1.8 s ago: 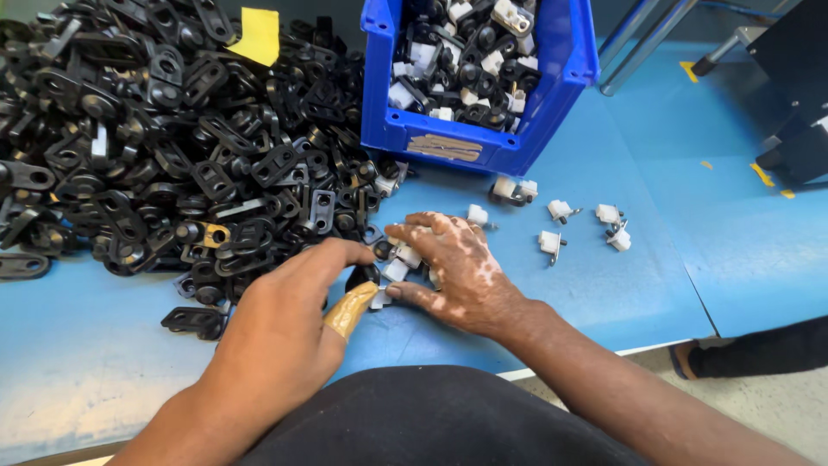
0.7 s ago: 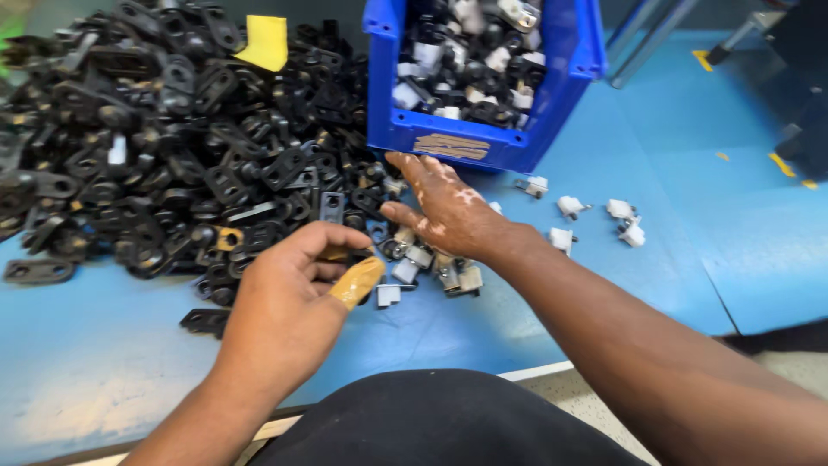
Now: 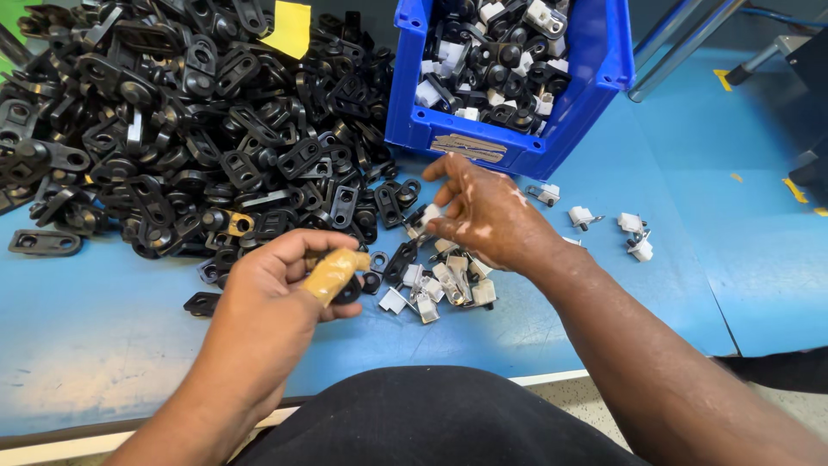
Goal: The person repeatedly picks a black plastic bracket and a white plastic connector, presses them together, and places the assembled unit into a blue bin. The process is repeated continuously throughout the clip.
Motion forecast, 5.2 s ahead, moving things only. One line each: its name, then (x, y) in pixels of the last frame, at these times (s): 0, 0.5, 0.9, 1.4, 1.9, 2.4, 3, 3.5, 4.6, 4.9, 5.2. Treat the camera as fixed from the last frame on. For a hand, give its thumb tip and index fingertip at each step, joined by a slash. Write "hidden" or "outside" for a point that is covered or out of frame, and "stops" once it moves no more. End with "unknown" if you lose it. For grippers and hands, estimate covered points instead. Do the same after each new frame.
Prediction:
black plastic bracket: (344, 285) (416, 257) (410, 229) (411, 178) (447, 190) (436, 193) (431, 173) (425, 155) (489, 87) (511, 83) (505, 111)
white plastic connector: (427, 217) (439, 231) (466, 199) (469, 183) (456, 150) (453, 161) (455, 159) (470, 141) (553, 108) (564, 104) (542, 131)
left hand: (331, 287)/(357, 246) (396, 242)/(415, 223) (390, 224)/(413, 207) (389, 189)/(414, 203) (421, 196)/(434, 138) (396, 209)/(417, 148) (411, 177)/(409, 110) (395, 146)/(402, 106) (449, 137)/(438, 71) (479, 94)/(470, 52) (464, 100)/(460, 73)
right hand: (428, 227)/(431, 186) (420, 244)/(432, 214) (460, 213)/(462, 177) (472, 207)/(480, 165) (457, 181)/(460, 147) (445, 186)/(450, 148) (441, 190)/(465, 129) (450, 179)/(497, 126) (503, 108)/(522, 89) (513, 115)/(529, 84) (500, 166)/(533, 119)

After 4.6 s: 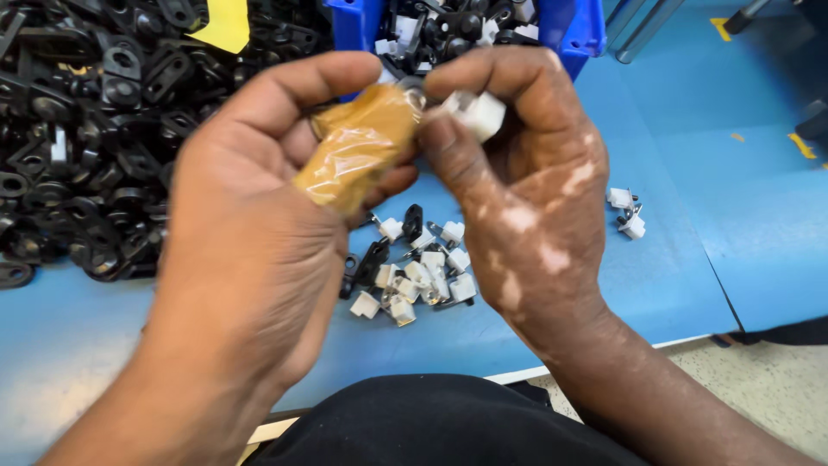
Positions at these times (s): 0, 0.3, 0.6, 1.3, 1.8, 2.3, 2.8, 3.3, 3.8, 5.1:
black plastic bracket: (411, 95) (438, 87) (433, 118) (391, 188) (415, 199) hidden hidden hidden hidden hidden
white plastic connector: (476, 114) (491, 106) (462, 139) (381, 220) (419, 248) hidden hidden hidden hidden hidden
black plastic bracket: hidden hidden hidden hidden hidden (349, 200) (354, 201) (384, 239) (331, 191) (313, 161)
white plastic connector: (389, 229) (389, 229) (389, 229) (389, 229) (389, 229) (389, 229) (376, 218) (410, 193) (353, 191) (283, 129)
left hand: (375, 152)/(358, 81) (402, 104)/(391, 57) (388, 110)/(386, 80) (331, 186)/(368, 162) (361, 236)/(382, 205) (343, 215)/(352, 190) (336, 209)/(353, 195) (361, 223)/(381, 207) (300, 195)/(338, 203) (280, 138)/(288, 114)
right hand: (427, 116)/(446, 95) (445, 121)/(461, 85) (429, 180)/(463, 125) (318, 282)/(409, 198) (347, 308)/(427, 177) (406, 187)/(403, 141) (380, 238)/(390, 209) (417, 202)/(433, 176) (371, 211)/(365, 156) (318, 149)/(362, 89)

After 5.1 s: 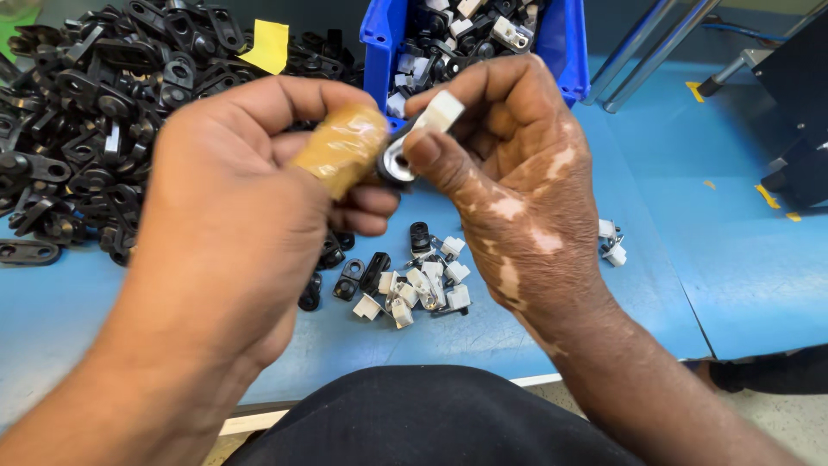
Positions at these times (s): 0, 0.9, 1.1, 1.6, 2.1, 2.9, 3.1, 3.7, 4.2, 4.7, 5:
black plastic bracket: (393, 158) (389, 148) (397, 152) (412, 159) (405, 182) hidden hidden hidden hidden hidden hidden
white plastic connector: (436, 118) (412, 154) (416, 153) (423, 172) (414, 198) hidden hidden hidden hidden hidden hidden
black plastic bracket: hidden hidden hidden hidden hidden hidden (317, 231) (389, 205) (390, 196) (396, 181) (410, 157)
white plastic connector: (452, 246) hidden hidden hidden hidden hidden (453, 236) (423, 198) (422, 189) (422, 158) (447, 135)
left hand: (368, 135)/(372, 116) (402, 72)/(399, 13) (418, 84)/(421, 35) (357, 158)/(387, 155) (379, 193)/(381, 140) (332, 288)/(354, 270) (349, 243)/(345, 221) (364, 201)/(385, 190) (368, 187)/(392, 196) (376, 159)/(385, 141) (398, 162)/(399, 116)
right hand: (415, 144)/(449, 99) (387, 170)/(416, 121) (390, 185)/(439, 132) (400, 203)/(455, 157) (387, 246)/(415, 199) (442, 249)/(441, 231) (454, 239)/(446, 224) (420, 213)/(442, 157) (420, 200)/(418, 170) (407, 190)/(441, 130) (431, 165)/(476, 111)

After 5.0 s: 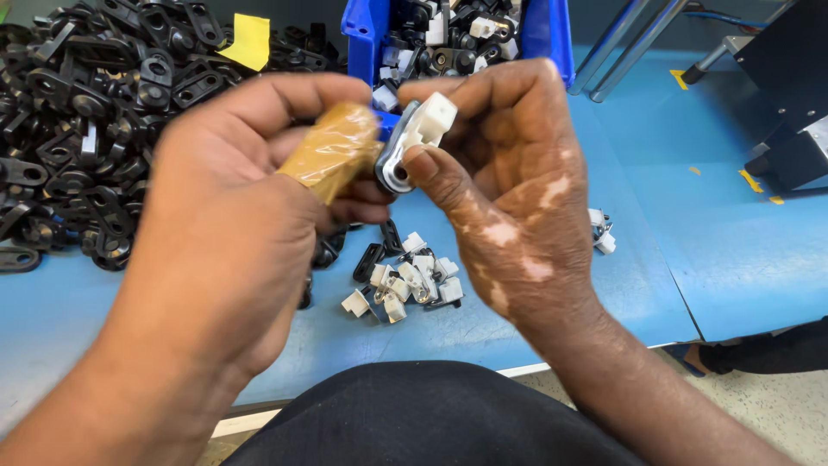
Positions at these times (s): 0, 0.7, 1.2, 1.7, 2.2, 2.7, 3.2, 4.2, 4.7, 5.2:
black plastic bracket: (393, 149) (400, 139) (404, 132) (416, 154) hidden hidden hidden hidden hidden hidden
white plastic connector: (428, 124) (482, 127) (427, 157) (432, 181) hidden hidden hidden hidden hidden hidden
black plastic bracket: (378, 201) (378, 201) (378, 201) (379, 200) (381, 198) (336, 191) (348, 253) (354, 189) (370, 152) (358, 148)
white plastic connector: (414, 243) (414, 243) (414, 243) (414, 243) (414, 243) (415, 230) (399, 241) (390, 188) hidden hidden
left hand: (382, 154)/(381, 107) (412, 102)/(394, 66) (386, 131)/(388, 85) (380, 202)/(379, 155) (364, 220)/(382, 191) (301, 172)/(318, 181) (321, 217)/(358, 217) (319, 189)/(351, 201) (357, 163)/(343, 105) (345, 92)/(352, 65)
right hand: (413, 156)/(458, 100) (438, 153)/(455, 125) (405, 179)/(442, 137) (397, 213)/(446, 151) (457, 210)/(459, 191) (422, 240)/(429, 232) (406, 227)/(411, 225) (385, 197)/(385, 156) (380, 138)/(380, 108) (380, 145)/(407, 94)

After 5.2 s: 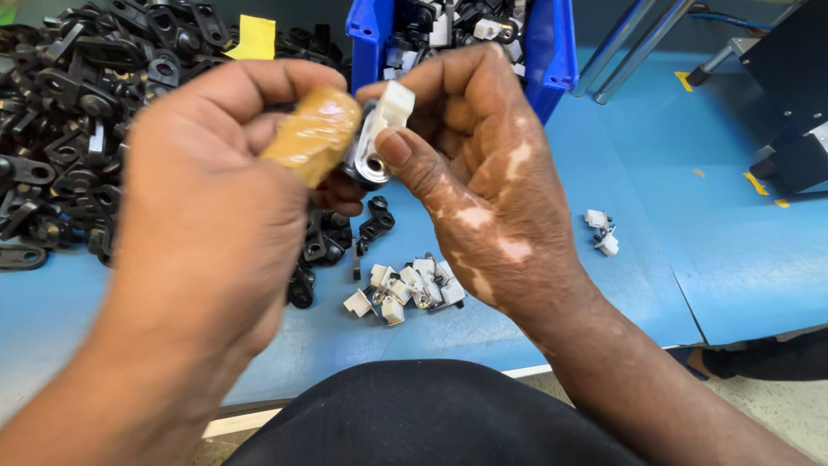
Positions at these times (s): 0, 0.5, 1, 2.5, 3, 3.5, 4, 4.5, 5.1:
black plastic bracket: (361, 149) (401, 126) (402, 95) (405, 213) hidden hidden hidden hidden hidden
white plastic connector: (391, 114) hidden (474, 110) (429, 220) hidden hidden hidden hidden hidden
black plastic bracket: (380, 212) (380, 212) (380, 212) hidden hidden (394, 207) (419, 203) (411, 192) (391, 140)
white plastic connector: hidden hidden hidden hidden (474, 216) (457, 207) (431, 179) (430, 170) (422, 116)
left hand: (349, 94)/(356, 67) (378, 105)/(364, 70) (344, 118)/(346, 85) (411, 146)/(406, 123) (381, 202)/(375, 188) (381, 202)/(400, 181) (370, 171)/(393, 183) (383, 172)/(414, 180) (388, 68)/(409, 53)
right hand: (383, 146)/(410, 96) (401, 128)/(432, 69) (423, 134)/(434, 109) (381, 257)/(422, 189) (505, 177)/(500, 173) (444, 226)/(453, 198) (434, 194)/(434, 163) (430, 182)/(425, 156) (395, 151)/(435, 76)

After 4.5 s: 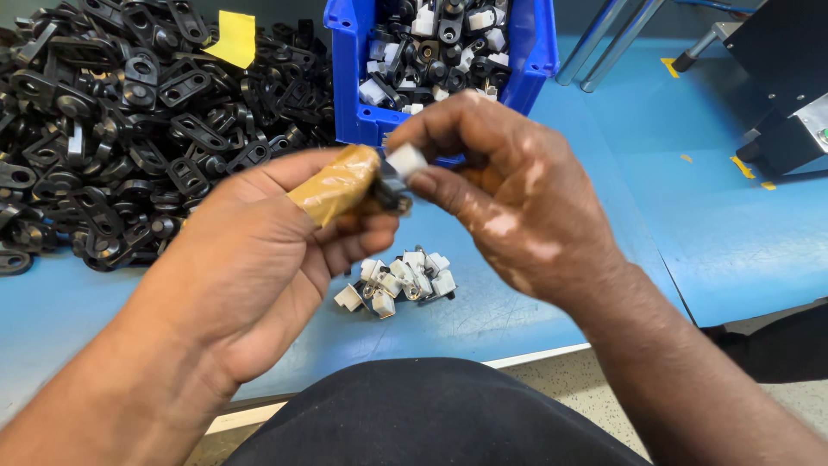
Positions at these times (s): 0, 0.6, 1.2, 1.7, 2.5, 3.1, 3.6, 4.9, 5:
black plastic bracket: (391, 185) (357, 126) (343, 150) (365, 140) (409, 120) (411, 227) hidden hidden hidden
white plastic connector: (406, 162) (392, 107) (395, 121) (403, 139) (425, 148) (430, 233) (324, 174) hidden hidden
left hand: (358, 166)/(392, 172) (351, 58)/(376, 43) (322, 142)/(327, 121) (330, 140)/(313, 105) (372, 158)/(394, 66) (325, 201)/(319, 167) (295, 224)/(310, 204) (274, 220)/(296, 192) (277, 204)/(302, 190)
right hand: (404, 174)/(400, 148) (364, 142)/(400, 65) (354, 142)/(397, 89) (335, 143)/(359, 121) (373, 183)/(448, 133) (408, 221)/(418, 180) (361, 261)/(369, 222) (385, 128)/(397, 93) (399, 83)/(414, 45)

